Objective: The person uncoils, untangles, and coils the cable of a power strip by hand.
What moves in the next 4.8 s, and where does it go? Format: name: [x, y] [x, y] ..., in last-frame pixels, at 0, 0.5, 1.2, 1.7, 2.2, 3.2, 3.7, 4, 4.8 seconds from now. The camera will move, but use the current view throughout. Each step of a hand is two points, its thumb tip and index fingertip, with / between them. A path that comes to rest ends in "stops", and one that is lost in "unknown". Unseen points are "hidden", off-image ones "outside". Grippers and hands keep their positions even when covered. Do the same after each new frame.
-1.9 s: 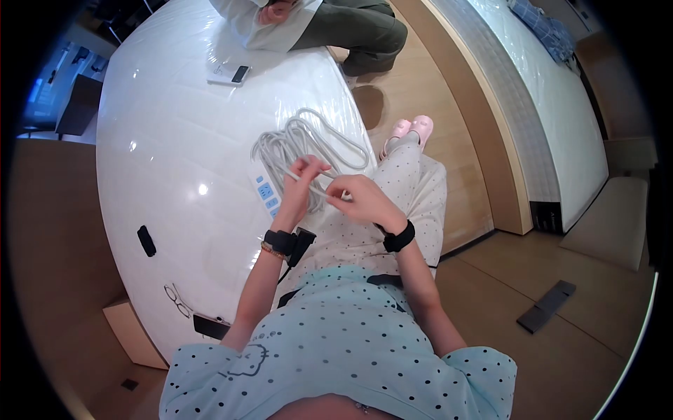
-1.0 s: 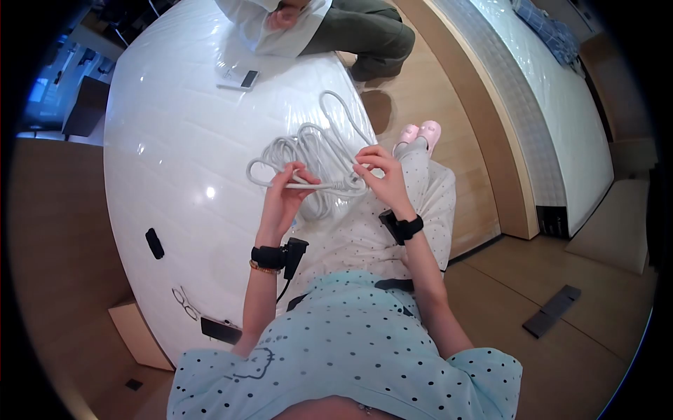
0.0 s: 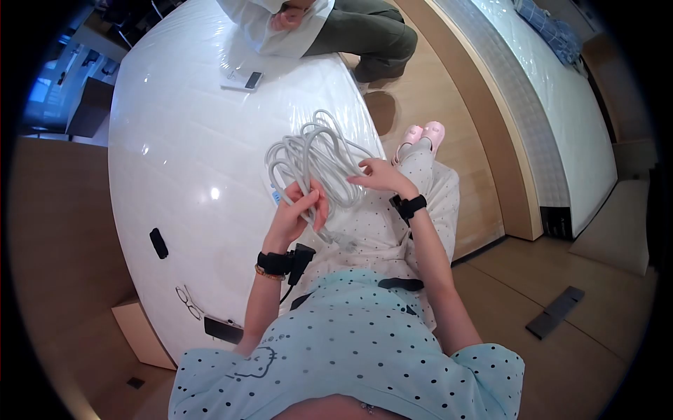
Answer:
white power strip with long gray cable: [310, 166] [309, 171] [312, 180] [309, 175] [306, 180] [304, 178] [308, 183] [300, 191] [287, 203]
left hand: [312, 189]/[319, 194] [286, 168]/[304, 158] [300, 197]/[305, 183] [304, 188]/[303, 178] [299, 179]/[306, 167] [329, 186]/[315, 154] [307, 175]/[287, 148] [308, 209]/[308, 188] [299, 241]/[288, 234]
right hand: [352, 175]/[365, 172] [343, 193]/[351, 194] [348, 173]/[355, 157] [343, 172]/[350, 169] [336, 204]/[344, 212] [329, 223]/[331, 204] [326, 239]/[325, 221] [314, 249]/[311, 220] [303, 186]/[319, 152]

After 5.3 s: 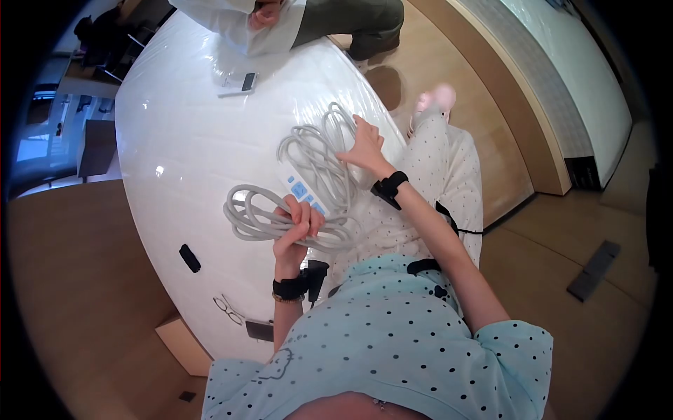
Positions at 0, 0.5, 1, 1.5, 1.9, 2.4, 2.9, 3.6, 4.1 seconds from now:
left hand: [306, 226]/[293, 221] [314, 189]/[310, 181] [320, 198]/[314, 177] [280, 231]/[302, 217] [295, 212]/[311, 210] [310, 197]/[310, 184] [302, 201]/[296, 185] [304, 213]/[303, 194] [299, 196]/[300, 184]
right hand: [341, 156]/[359, 118] [351, 179]/[323, 151] [327, 215]/[306, 186] [326, 196]/[347, 153] [344, 171]/[340, 152] [339, 192]/[327, 163] [334, 215]/[316, 190] [352, 164]/[358, 156] [344, 197]/[327, 180]

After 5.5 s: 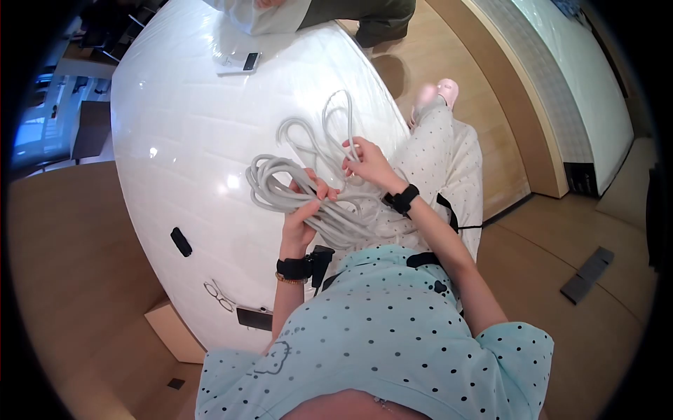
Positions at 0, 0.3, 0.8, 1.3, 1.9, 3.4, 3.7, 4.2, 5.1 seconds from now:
white power strip with long gray cable: [305, 187] [304, 190] [296, 181] [297, 188] [303, 191] [365, 168] [367, 163] [362, 164] [315, 164]
left hand: [317, 203]/[314, 175] [299, 183]/[302, 171] [298, 180]/[294, 158] [296, 189]/[291, 170] [301, 192]/[298, 181] [349, 153]/[351, 151] [334, 155]/[341, 149] [327, 163]/[305, 148] [314, 186]/[297, 176]
right hand: [344, 162]/[344, 148] [360, 163]/[338, 143] [345, 182]/[324, 161] [337, 173]/[324, 151] [344, 144]/[344, 149] [385, 188]/[369, 175] [371, 176]/[365, 161] [361, 180]/[352, 170] [305, 162]/[309, 163]

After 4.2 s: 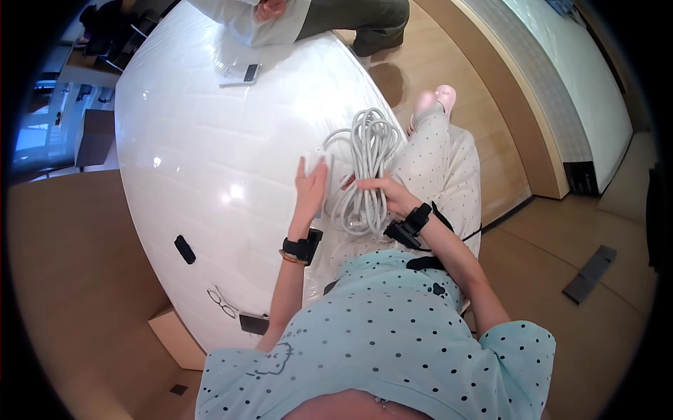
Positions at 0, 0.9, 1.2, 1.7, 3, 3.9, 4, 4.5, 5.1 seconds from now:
white power strip with long gray cable: [360, 171] [314, 172] [299, 175] [299, 179] [289, 187] [307, 177] [308, 173] [323, 169] [321, 168]
left hand: [326, 171]/[304, 157] [313, 194]/[297, 184] [294, 185]/[279, 178] [287, 189]/[264, 182] [273, 208]/[268, 198] [299, 194]/[305, 192] [311, 188]/[318, 187] [311, 185]/[313, 184] [307, 174]/[328, 177]
right hand: [358, 187]/[349, 177] [303, 170]/[308, 171] [297, 176]/[315, 166] [337, 173]/[337, 169] [312, 189]/[311, 191] [334, 220]/[317, 210] [338, 225]/[319, 212] [357, 174]/[336, 173] [343, 208]/[336, 200]

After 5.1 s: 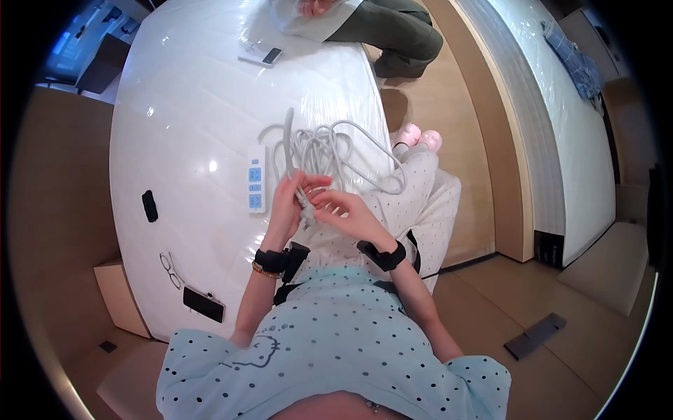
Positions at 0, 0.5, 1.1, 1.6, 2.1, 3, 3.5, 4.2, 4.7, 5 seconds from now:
white power strip with long gray cable: [311, 168] [309, 167] [316, 168] [322, 167] [326, 170] [322, 167] [318, 172] [321, 167] stops
left hand: [296, 169]/[314, 178] [293, 182]/[301, 198] [323, 198]/[315, 198] [313, 185]/[298, 177] [318, 188]/[312, 187] [344, 190]/[349, 201] [300, 177]/[318, 179] [335, 183]/[348, 187] [325, 181]/[332, 195] [331, 185]/[335, 197]
right hand: [319, 212]/[315, 202] [317, 191]/[314, 192] [338, 191]/[345, 170] [359, 185]/[345, 190] [375, 184]/[360, 184] [330, 219]/[321, 214] [332, 224]/[327, 230] [328, 208]/[332, 207] [377, 166]/[386, 157] [354, 180]/[349, 174]

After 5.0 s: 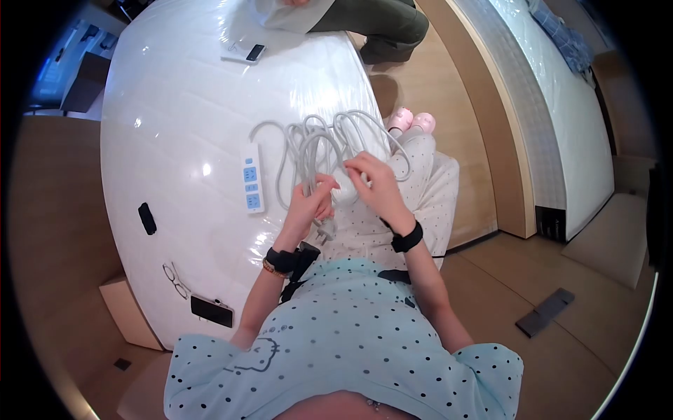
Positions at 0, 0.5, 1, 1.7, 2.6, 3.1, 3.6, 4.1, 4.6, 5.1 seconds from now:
white power strip with long gray cable: [316, 161] [314, 163] [309, 166] [304, 166] [306, 162] [306, 161] [304, 167] [305, 160] [307, 163] [313, 160]
left hand: [330, 179]/[335, 190] [310, 166]/[319, 182] [302, 164]/[312, 183] [302, 172]/[318, 149] [323, 173]/[320, 166] [319, 174]/[320, 170] [298, 174]/[300, 183] [330, 174]/[323, 160] [342, 202]/[345, 170] [326, 172]/[346, 162]
right hand: [352, 171]/[347, 165] [357, 157]/[360, 149] [355, 162]/[355, 152] [329, 200]/[322, 183] [337, 174]/[340, 173] [327, 195]/[323, 175] [343, 170]/[347, 164] [338, 191]/[343, 177] [335, 204]/[335, 185] [329, 200]/[338, 185]

